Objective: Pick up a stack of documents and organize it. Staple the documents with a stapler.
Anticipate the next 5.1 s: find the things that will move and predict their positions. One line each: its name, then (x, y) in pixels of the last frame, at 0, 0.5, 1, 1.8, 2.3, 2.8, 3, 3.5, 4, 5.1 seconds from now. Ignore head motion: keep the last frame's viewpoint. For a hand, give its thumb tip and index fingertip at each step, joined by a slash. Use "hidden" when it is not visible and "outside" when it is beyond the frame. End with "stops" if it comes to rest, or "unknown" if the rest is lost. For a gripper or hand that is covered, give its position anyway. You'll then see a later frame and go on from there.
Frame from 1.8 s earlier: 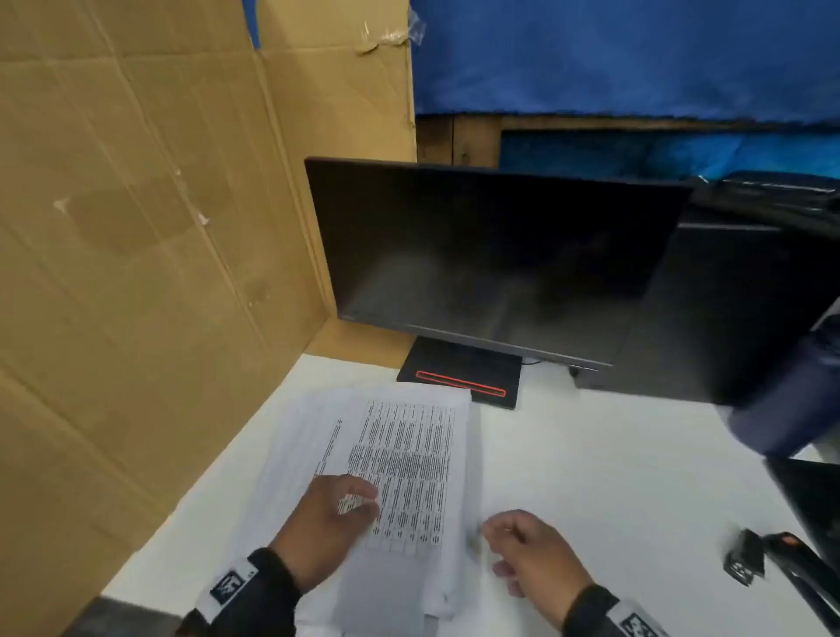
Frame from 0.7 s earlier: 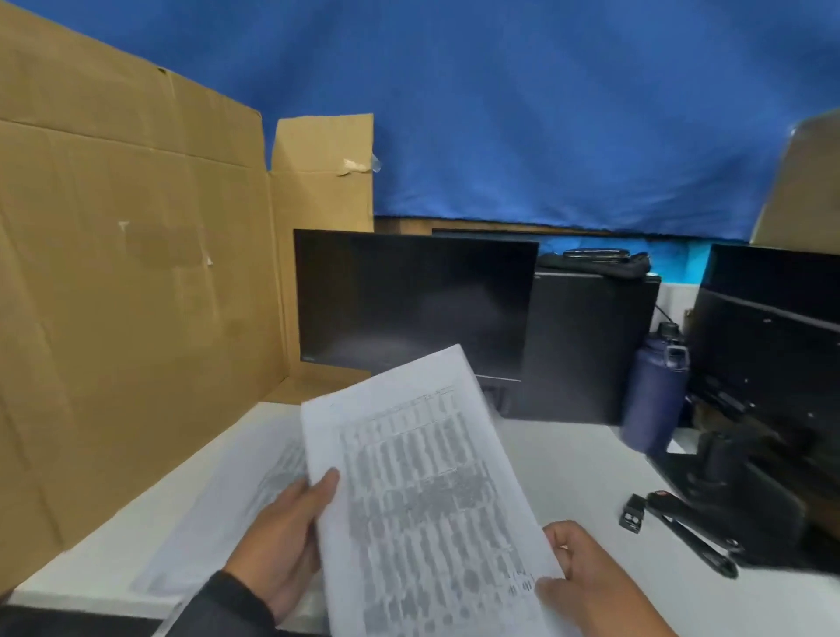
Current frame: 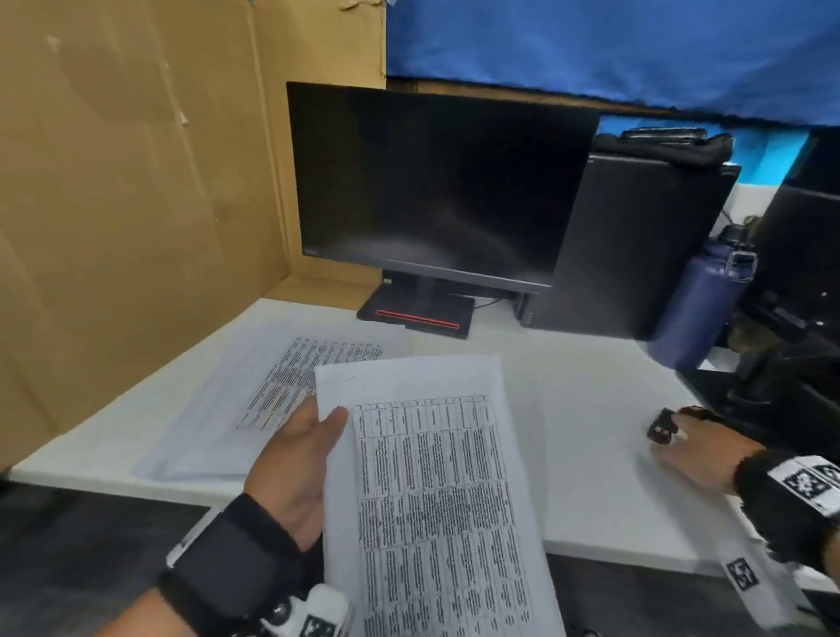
stack of printed documents: (436, 512) (456, 550) (462, 609) (467, 609) (475, 596) (475, 614) (473, 618) (487, 606) (474, 610) (481, 628)
small black staple remover: (663, 426) (627, 439) (490, 457) (506, 495) (519, 492) (516, 495) (513, 501) (515, 501) (503, 508) (472, 511)
left hand: (340, 415)/(358, 395) (379, 446)/(398, 434) (419, 472)/(448, 464) (465, 464)/(486, 470) (485, 448)/(485, 468) (463, 465)/(485, 473) (460, 469)/(481, 480) (482, 481)/(483, 477) (471, 481)/(478, 479) (439, 468)/(453, 475)
right hand: (654, 444)/(664, 446) (638, 434)/(648, 449) (480, 468)/(476, 450) (466, 525)/(496, 488) (477, 516)/(509, 490) (481, 508)/(500, 491) (477, 511)/(498, 494) (478, 510)/(501, 492) (465, 522)/(491, 493) (473, 503)/(470, 493)

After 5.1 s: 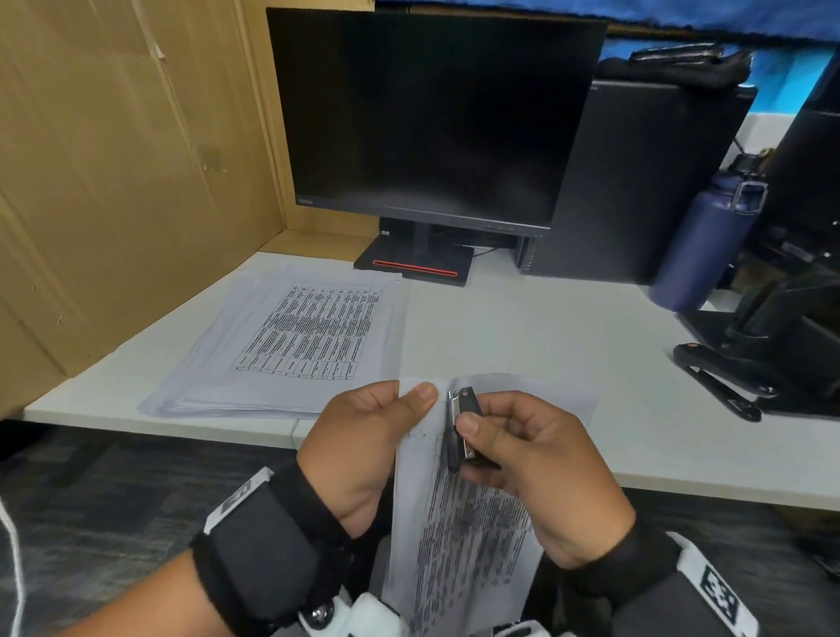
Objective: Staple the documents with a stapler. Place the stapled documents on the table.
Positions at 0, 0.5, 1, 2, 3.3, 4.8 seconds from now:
stack of printed documents: (470, 532) (475, 503) (476, 505) (457, 544) (437, 385) (488, 378)
small black staple remover: (461, 427) (639, 408) (670, 423) stops
left hand: (430, 392)/(445, 401) (404, 381)/(423, 387) (429, 390)/(449, 392) (469, 415)/(471, 427) (311, 287)/(322, 291) (355, 241)/(381, 246)
right hand: (463, 422)/(461, 414) (627, 417)/(633, 413) (518, 405)/(522, 408) (473, 430)/(479, 450) (457, 517)/(442, 515) (561, 374)/(562, 355)

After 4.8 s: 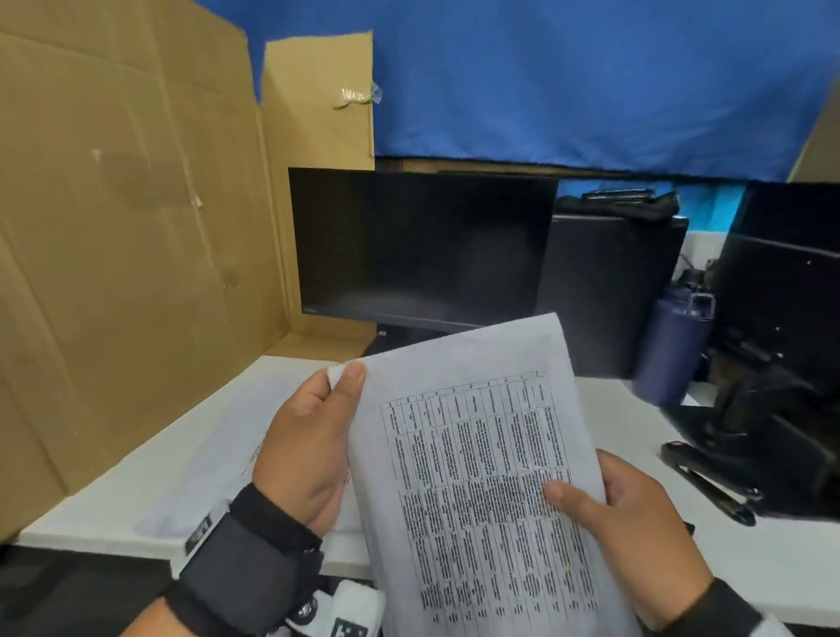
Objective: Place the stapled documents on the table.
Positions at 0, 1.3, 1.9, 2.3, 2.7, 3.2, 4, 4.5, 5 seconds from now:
stack of printed documents: (479, 493) (544, 412) (533, 418) (482, 385) (553, 535) (543, 380) (511, 419) stops
left hand: (358, 369)/(380, 371) (424, 437)/(434, 419) (448, 501)/(454, 478) (377, 436)/(386, 442) (416, 470)/(430, 479) (437, 419)/(406, 367) (448, 481)/(424, 450) (422, 419)/(413, 371) (416, 428)/(428, 403)
right hand: (548, 485)/(547, 465) (597, 446)/(596, 422) (577, 487)/(580, 456) (644, 433)/(668, 402) (601, 478)/(568, 437) (648, 412)/(658, 410) (582, 470)/(576, 442) (586, 421)/(691, 335) (606, 415)/(599, 377)

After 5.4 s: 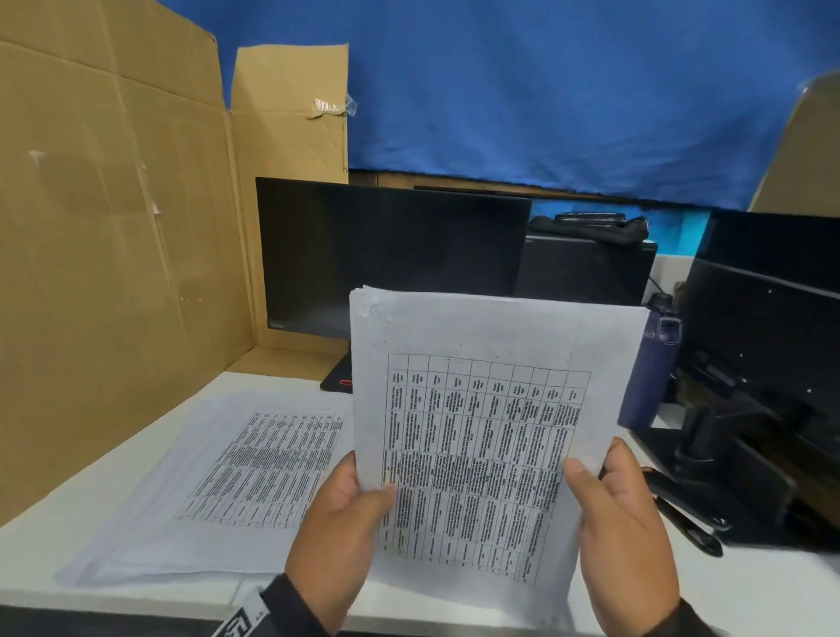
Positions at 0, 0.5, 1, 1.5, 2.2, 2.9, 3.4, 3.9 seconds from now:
stack of printed documents: (479, 460) (480, 454) (469, 450) (420, 458) (451, 551) (487, 619) outside outside
black stapler with orange mark: (686, 510) (686, 510) (686, 510) (686, 510) (727, 562) outside (817, 565) (814, 577)
left hand: (389, 496)/(410, 458) (395, 519)/(414, 493) (399, 505)/(403, 492) (339, 489)/(339, 515) (357, 546)/(353, 554) (397, 595)/(384, 611) (398, 613)/(379, 632) (409, 629)/(392, 635)
right hand: (568, 459)/(555, 429) (550, 484)/(544, 456) (526, 488)/(526, 460) (643, 473)/(656, 460) (702, 551)/(709, 566) (732, 433)/(689, 438) (772, 454)/(709, 432) (765, 465)/(673, 449)

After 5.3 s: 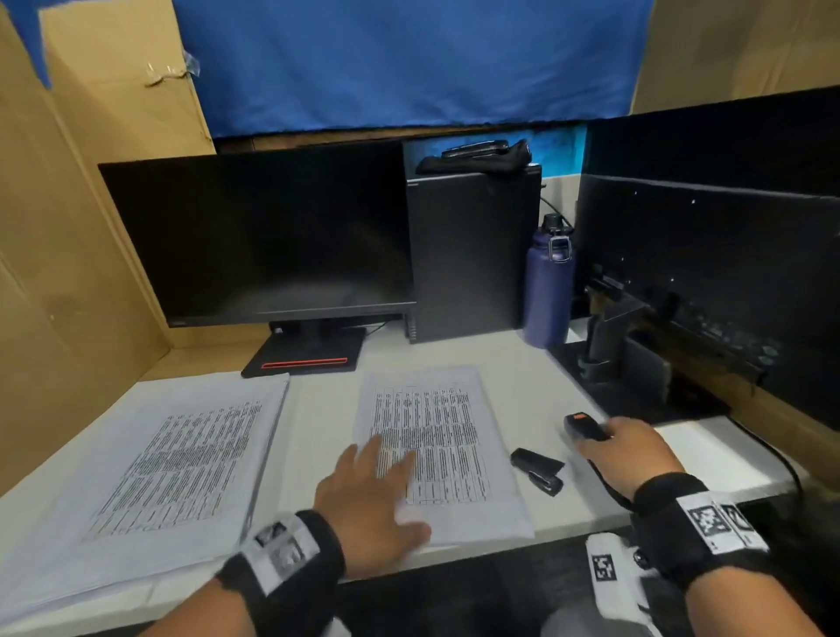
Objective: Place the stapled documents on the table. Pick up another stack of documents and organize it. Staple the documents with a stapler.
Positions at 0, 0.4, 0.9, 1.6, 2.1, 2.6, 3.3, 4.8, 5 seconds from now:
stack of printed documents: (430, 447) (389, 437) stops
stack of printed documents: (175, 468) (175, 468) (175, 468) (204, 467) (243, 441) (351, 491) (355, 544) (364, 630) outside
small black staple remover: (537, 469) (537, 469) (537, 469) (537, 469) (537, 469) (537, 469) (542, 469) (373, 538) (367, 545)
black stapler with orange mark: (593, 440) (587, 439) (582, 436) (575, 431) stops
left hand: (424, 523)/(406, 438) (423, 527)/(395, 466) (118, 509)/(69, 538) (119, 505)/(83, 536) (124, 473)/(132, 477) (186, 424)/(219, 414) (254, 480)/(281, 468) (340, 512)/(351, 503) (324, 511)/(354, 508)
right hand: (572, 425)/(588, 448) (571, 435)/(582, 429) (479, 407)/(489, 385) (239, 484)/(280, 472) (307, 457)/(306, 432) (452, 535)/(421, 494) (534, 478)/(529, 470) (350, 558)/(348, 510) (349, 568)/(350, 520)

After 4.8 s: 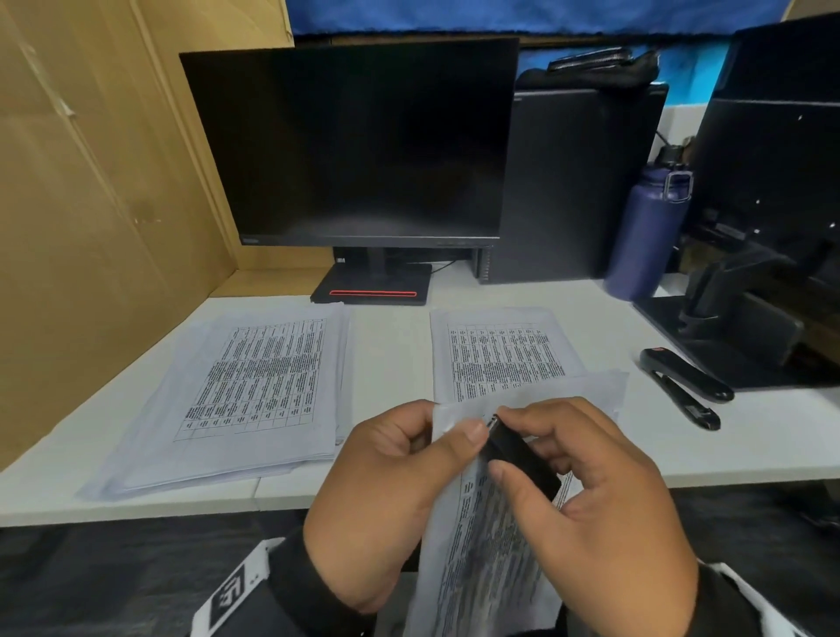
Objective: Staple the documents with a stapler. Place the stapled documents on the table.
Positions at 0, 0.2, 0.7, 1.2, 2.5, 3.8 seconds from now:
stack of printed documents: (486, 545) (484, 552) (492, 556) (474, 546) (488, 549) (474, 477)
small black staple remover: (521, 458) (516, 464) (513, 462) (508, 462) (540, 445) (720, 418)
left hand: (486, 429)/(488, 422) (468, 425)/(489, 427) (474, 435)/(492, 428) (461, 415)/(479, 438) (431, 418)/(451, 428) (486, 459)/(510, 478)
right hand: (493, 475)/(495, 427) (493, 484)/(500, 437) (491, 484)/(511, 435) (476, 484)/(503, 442) (521, 450)/(520, 436) (486, 427)/(487, 432)

